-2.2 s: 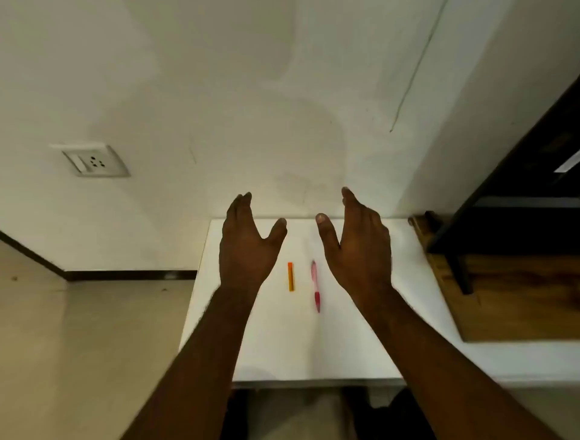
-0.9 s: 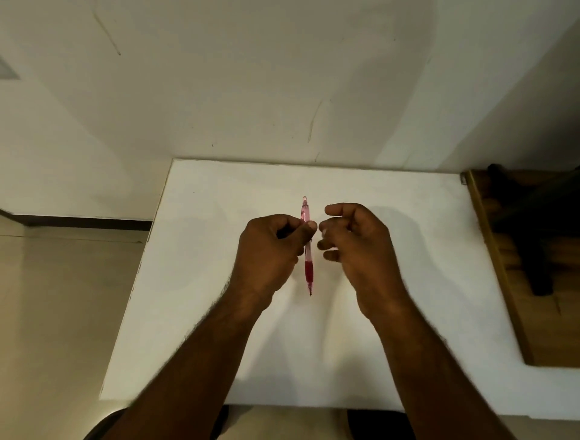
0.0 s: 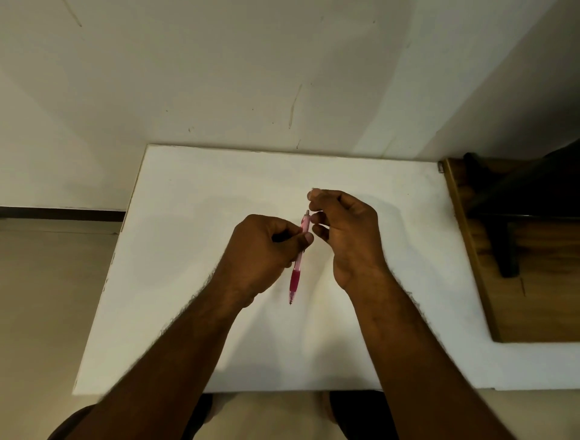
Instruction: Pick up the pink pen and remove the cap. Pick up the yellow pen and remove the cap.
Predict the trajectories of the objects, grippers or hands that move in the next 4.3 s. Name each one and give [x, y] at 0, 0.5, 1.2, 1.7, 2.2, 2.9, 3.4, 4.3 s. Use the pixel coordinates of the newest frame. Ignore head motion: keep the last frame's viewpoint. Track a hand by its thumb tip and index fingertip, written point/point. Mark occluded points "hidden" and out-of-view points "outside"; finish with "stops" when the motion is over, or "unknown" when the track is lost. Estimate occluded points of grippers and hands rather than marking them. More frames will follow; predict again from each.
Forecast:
pink mechanical pencil: [298, 258] [291, 252] [291, 254] [286, 255] [279, 256] [284, 249] [302, 251] [286, 258]
orange refill case cap: hidden hidden hidden hidden hidden hidden [266, 222] [284, 228]
small pink pencil cap: [311, 194] hidden hidden [316, 233] [316, 233] hidden hidden hidden
tiny grey pencil eraser: [307, 211] [297, 206] [298, 211] [315, 220] [331, 229] hidden hidden hidden
left hand: [309, 229]/[306, 243] [300, 223]/[297, 238] [300, 226]/[298, 239] [300, 229]/[294, 245] [297, 229]/[290, 244] [288, 225]/[287, 236] [276, 239]/[255, 231] [261, 241]/[259, 232]
right hand: [315, 197]/[309, 196] [323, 224]/[328, 236] [304, 202]/[299, 209] [331, 196]/[330, 210] [337, 208]/[341, 223] [283, 248]/[291, 235] [298, 246]/[309, 234] [288, 228]/[292, 223]

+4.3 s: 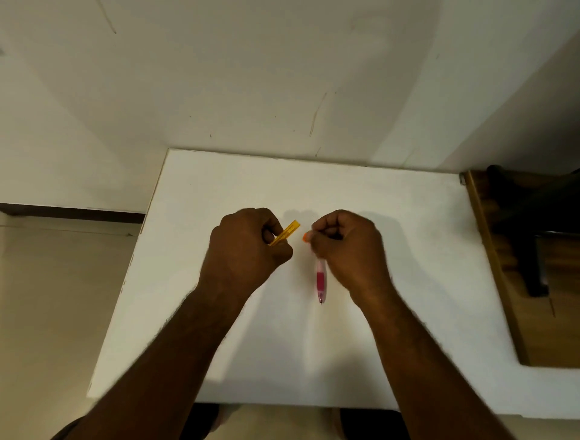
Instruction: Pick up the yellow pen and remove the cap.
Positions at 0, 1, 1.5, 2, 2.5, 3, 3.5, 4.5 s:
orange refill case cap: [307, 237] [280, 269] stops
left hand: [282, 249]/[280, 239] [286, 241]/[282, 232] [282, 242]/[281, 229] [282, 239]/[283, 227] [286, 241]/[286, 229] [286, 240]/[287, 228] stops
right hand: [309, 236]/[313, 231] [302, 234]/[297, 226] [301, 234]/[296, 226] [320, 222]/[315, 215] [311, 226]/[316, 218] [314, 222]/[329, 210] [314, 218]/[326, 208] [311, 228]/[300, 224]

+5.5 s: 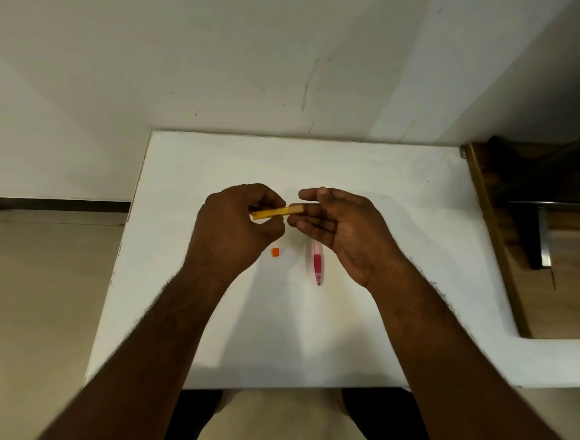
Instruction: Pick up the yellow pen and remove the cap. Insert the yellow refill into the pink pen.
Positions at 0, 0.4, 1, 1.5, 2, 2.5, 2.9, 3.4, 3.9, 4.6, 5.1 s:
pink mechanical pencil: [317, 249] [317, 249] [317, 249] [317, 249] [317, 249] [317, 249] [317, 249] [318, 243] [335, 213] [323, 211] [318, 212]
yellow lead refill case: [277, 211] [276, 206] [277, 204] [274, 217] [273, 226] hidden hidden hidden hidden [278, 227] [278, 227]
thin black pencil lead: hidden hidden [310, 193] [319, 185] [316, 198] [324, 203] [321, 200] [353, 195] [373, 180] [371, 174] [365, 174]
left hand: [279, 219]/[284, 209] [276, 213]/[280, 202] [279, 207]/[280, 200] [273, 222]/[275, 210] [275, 232]/[275, 215] [306, 207]/[302, 204] [311, 201]/[312, 200] [333, 245]/[304, 243] [327, 221]/[315, 223] [316, 219]/[308, 216] [311, 220]/[305, 219]
right hand: [322, 193]/[301, 196] [315, 195]/[306, 203] [328, 186]/[320, 195] [346, 182]/[339, 188] [343, 188]/[336, 197] [338, 193]/[335, 202] [331, 190]/[328, 199] [361, 186]/[359, 195] [387, 172]/[378, 178] [388, 163]/[381, 172] [378, 166]/[369, 174]

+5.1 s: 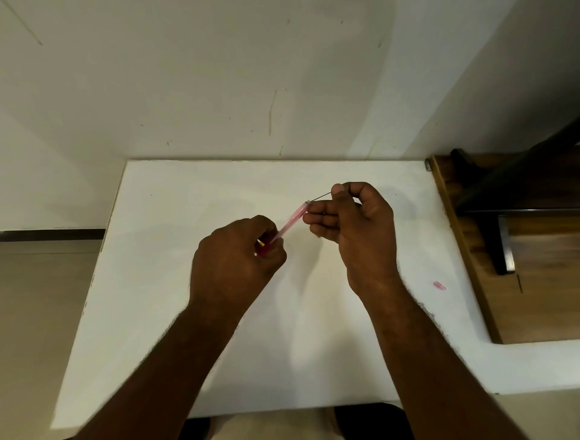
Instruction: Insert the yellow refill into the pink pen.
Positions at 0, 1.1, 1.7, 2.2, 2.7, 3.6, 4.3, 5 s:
pink mechanical pencil: [280, 234] [319, 240] [378, 266] [364, 257] [272, 236] [268, 239] [275, 235] [277, 234]
tiny grey pencil eraser: [314, 234] [314, 234] [314, 234] [314, 234] [314, 234] hidden [306, 204] [310, 208]
left hand: [277, 242]/[271, 241] [313, 246]/[313, 242] [368, 273]/[367, 266] [356, 264]/[357, 259] [269, 244]/[267, 242] [264, 248]/[262, 246] [272, 244]/[271, 241] [271, 242]/[272, 240]
right hand: [337, 186]/[329, 194] [395, 231]/[400, 242] [434, 284]/[443, 281] [424, 266]/[422, 264] [327, 244]/[331, 243] [331, 228]/[327, 234] [316, 203]/[311, 197] [316, 210]/[309, 206]

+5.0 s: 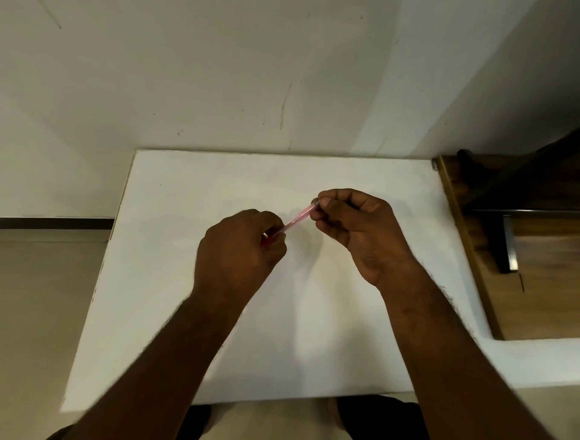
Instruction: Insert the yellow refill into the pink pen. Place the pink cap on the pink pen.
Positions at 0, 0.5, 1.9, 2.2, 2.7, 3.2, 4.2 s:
pink mechanical pencil: [286, 227] [286, 227] [287, 232] [302, 225] [317, 260] [313, 225] [313, 225]
yellow lead refill case: [257, 241] [257, 241] [257, 241] [257, 241] [257, 241] [249, 241] [276, 226]
orange refill case cap: [257, 265] [257, 265] [257, 265] [257, 265] [257, 265] [257, 265] [300, 213]
small pink pencil cap: hidden [336, 237] [317, 214] [327, 189] [308, 220] [312, 221] hidden
left hand: [280, 234]/[281, 232] [279, 234]/[280, 233] [280, 236]/[281, 239] [299, 231]/[300, 230] [245, 235]/[246, 222] [238, 228]/[241, 219] [282, 229]/[281, 224]
right hand: [325, 205]/[319, 200] [342, 207]/[338, 203] [326, 214]/[315, 209] [320, 201]/[315, 188] [303, 228]/[314, 226] [259, 247]/[265, 240] [305, 213]/[304, 208]

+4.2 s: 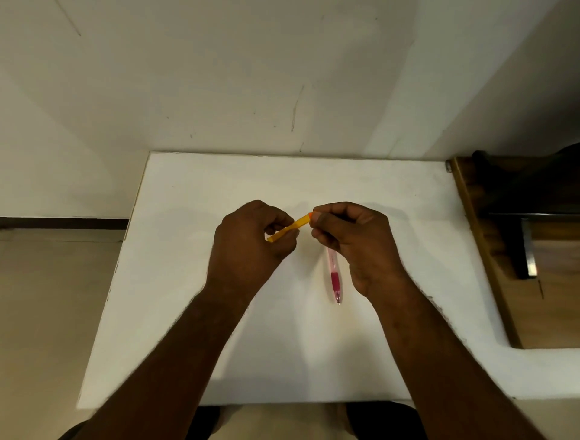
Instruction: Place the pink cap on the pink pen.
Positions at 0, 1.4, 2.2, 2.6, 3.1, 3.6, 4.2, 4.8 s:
pink mechanical pencil: [333, 265] [347, 204] [345, 209] [347, 212] [344, 219] [343, 221] [343, 219] [350, 217]
yellow lead refill case: [288, 229] [281, 257] hidden hidden hidden hidden hidden hidden
orange refill case cap: [312, 216] [292, 239] stops
small pink pencil cap: hidden [363, 169] [368, 177] [371, 182] [378, 187] [375, 192] [375, 188] [388, 187]
left hand: [294, 232]/[293, 227] [289, 229]/[274, 225] [293, 233]/[280, 226] [294, 234]/[282, 224] [291, 230]/[283, 219] [291, 230]/[283, 221] stops
right hand: [317, 216]/[316, 210] [366, 168]/[328, 186] [356, 178]/[334, 203] [370, 177]/[347, 201] [376, 179]/[357, 205] [372, 184]/[357, 208] [373, 181]/[353, 207] [382, 183]/[365, 204]

